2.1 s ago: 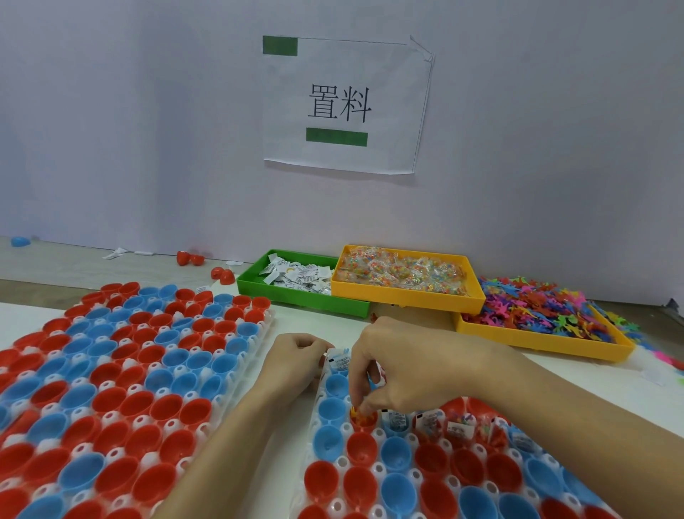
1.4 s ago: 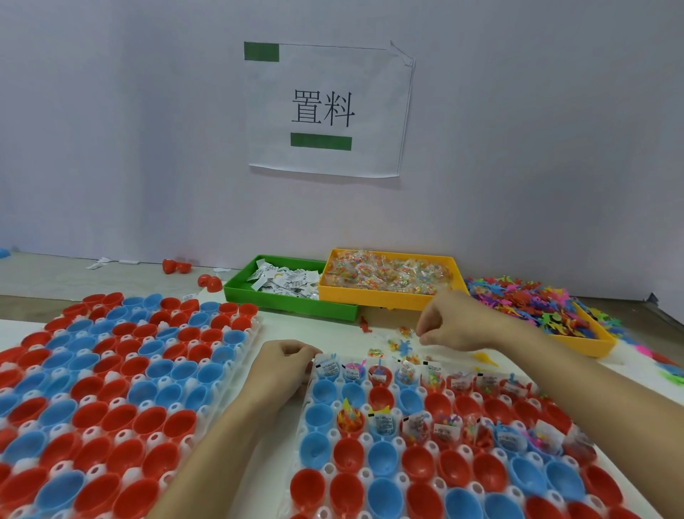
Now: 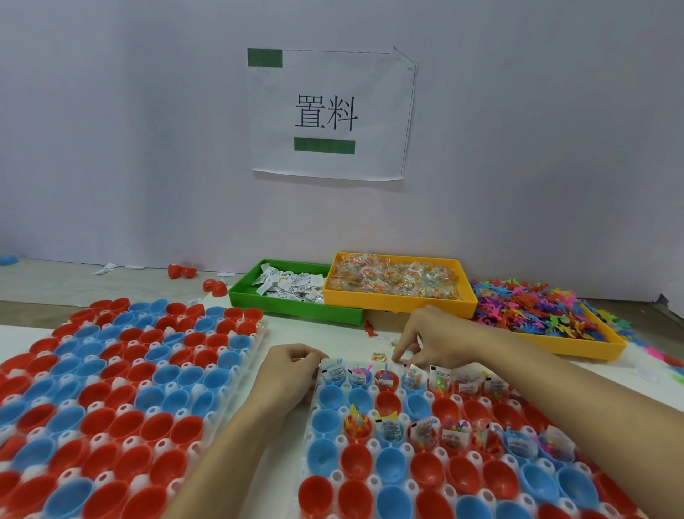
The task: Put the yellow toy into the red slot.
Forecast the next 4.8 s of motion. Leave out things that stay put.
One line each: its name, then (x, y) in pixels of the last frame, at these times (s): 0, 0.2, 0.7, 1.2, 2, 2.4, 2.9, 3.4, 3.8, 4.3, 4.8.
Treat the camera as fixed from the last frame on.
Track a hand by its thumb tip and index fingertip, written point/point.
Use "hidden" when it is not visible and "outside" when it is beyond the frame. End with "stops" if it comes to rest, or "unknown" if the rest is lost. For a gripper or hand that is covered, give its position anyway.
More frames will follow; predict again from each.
small white paper packet: hidden hidden hidden (402, 348) (380, 359) (359, 419) (348, 420) (348, 419) (349, 420) (351, 423) hidden
right hand: (403, 361)/(390, 358) (404, 362)/(398, 363) (392, 361)/(387, 357) (403, 337)/(404, 347) (373, 349)/(363, 350) (353, 397)/(346, 400) (342, 412)/(329, 412) (340, 419)/(328, 417) (347, 415)/(331, 412) (347, 414)/(329, 410) (346, 415)/(337, 426)

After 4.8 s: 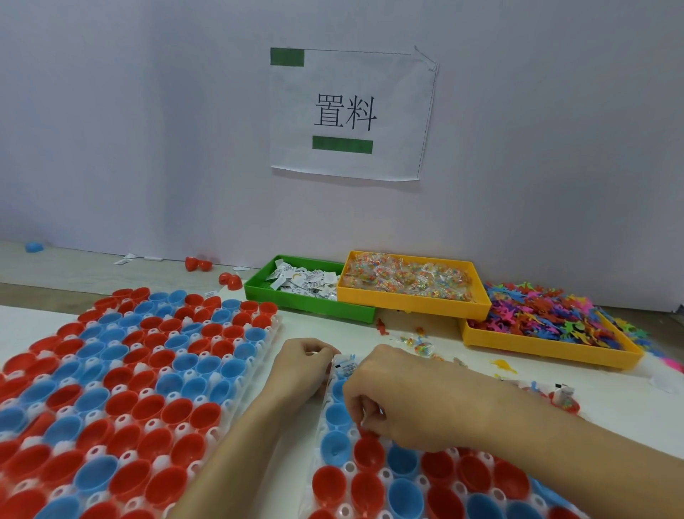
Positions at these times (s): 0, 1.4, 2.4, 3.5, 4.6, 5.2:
yellow plastic toy: hidden (537, 349) (537, 349) (529, 348) (554, 278) (425, 304)
left hand: (325, 352)/(342, 355) (323, 356)/(335, 361) (329, 362)/(347, 369) (335, 352)/(352, 369) (477, 297)/(470, 292) (384, 310)/(393, 313)
right hand: (359, 409)/(351, 419) (512, 369)/(504, 362) (512, 384)/(497, 367) (513, 372)/(520, 367) (502, 297)/(510, 306) (473, 333)/(469, 343)

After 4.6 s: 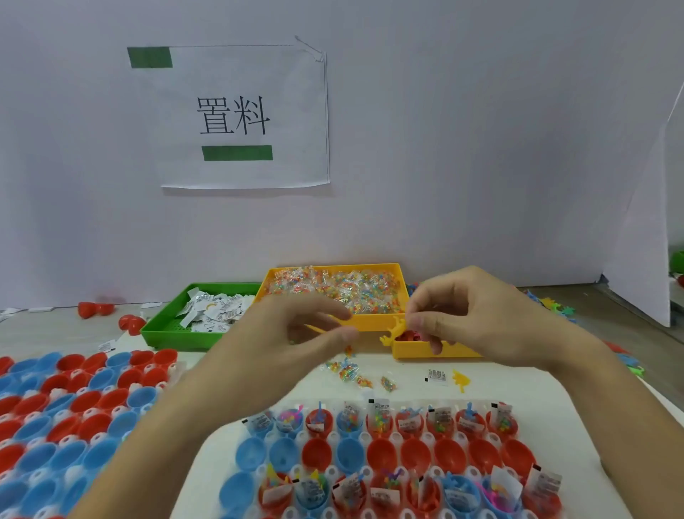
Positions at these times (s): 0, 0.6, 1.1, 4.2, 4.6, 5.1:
yellow plastic toy: (394, 332) (256, 377) (228, 484) (232, 500) (233, 500) (238, 479)
small clear bag of beads: (388, 383) (388, 383) (388, 383) (236, 494) stops
small white paper packet: (436, 376) (436, 376) hidden (435, 375) (432, 375) (360, 352)
left hand: (359, 331)/(360, 322) (271, 354)/(276, 360) (246, 458)/(248, 462) (252, 467)/(255, 441) (258, 486)/(249, 440) (336, 377)/(330, 341)
right hand: (401, 318)/(408, 329) (391, 352)/(388, 364) (373, 367)/(389, 397) (433, 356)/(420, 358) (427, 370)/(416, 362) (384, 328)/(356, 317)

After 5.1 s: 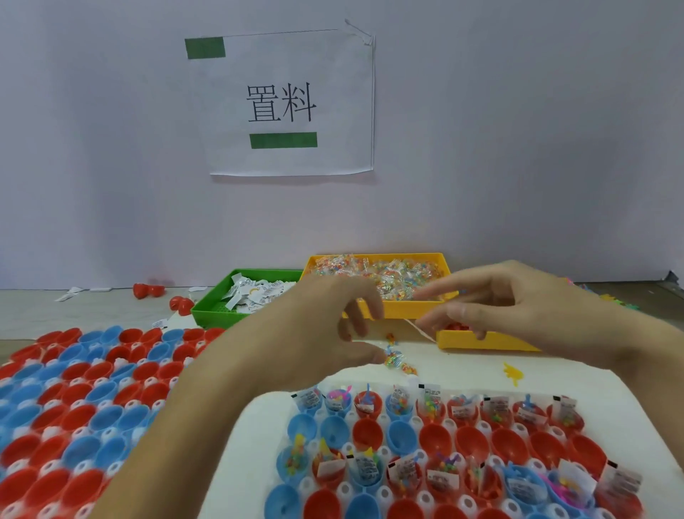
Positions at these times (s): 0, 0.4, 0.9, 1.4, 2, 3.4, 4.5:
small white paper packet: (420, 330) (399, 314) (304, 417) (295, 455) (293, 458) (306, 390) (306, 390)
left hand: (393, 355)/(386, 319) (407, 318)/(400, 323) (305, 409)/(290, 427) (306, 446)/(295, 447) (302, 440)/(298, 450) (312, 394)/(302, 386) (441, 292)/(434, 309)
right hand: (445, 307)/(413, 296) (445, 295)/(406, 279) (443, 302)/(406, 288) (448, 299)/(409, 288) (451, 299)/(416, 288) (482, 291)/(461, 292) (500, 374)/(507, 361)

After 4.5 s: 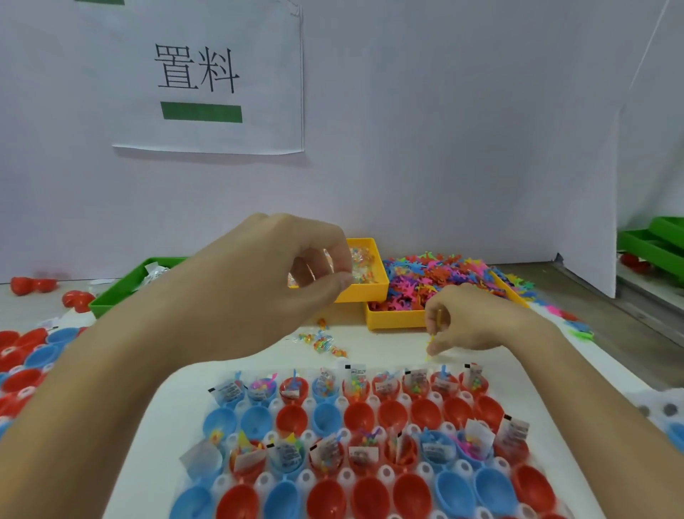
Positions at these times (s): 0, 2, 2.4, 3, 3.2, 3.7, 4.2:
yellow plastic toy: (432, 346) (500, 425) stops
tray of red and blue cups: (366, 488) (366, 488) (359, 428) stops
right hand: (423, 349)/(429, 337) (557, 460)/(540, 437) (514, 399)/(501, 393) (499, 329)/(481, 325) (478, 313)/(454, 313) (505, 319)/(491, 313) (527, 335)/(529, 335)

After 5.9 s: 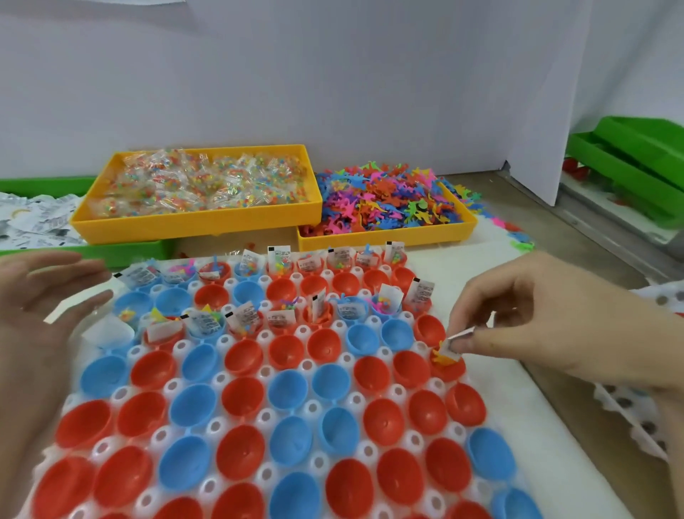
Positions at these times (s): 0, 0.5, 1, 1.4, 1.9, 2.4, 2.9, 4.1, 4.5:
small white paper packet: (460, 337) (452, 351) (446, 361) (444, 360) (449, 357) (469, 360) stops
right hand: (442, 346)/(443, 338) (435, 361)/(447, 358) (431, 369)/(441, 353) (439, 373)/(441, 341) (440, 378)/(445, 352) (459, 298)/(451, 321) (456, 290)/(432, 303) (450, 288)/(424, 298) (448, 286)/(422, 297)

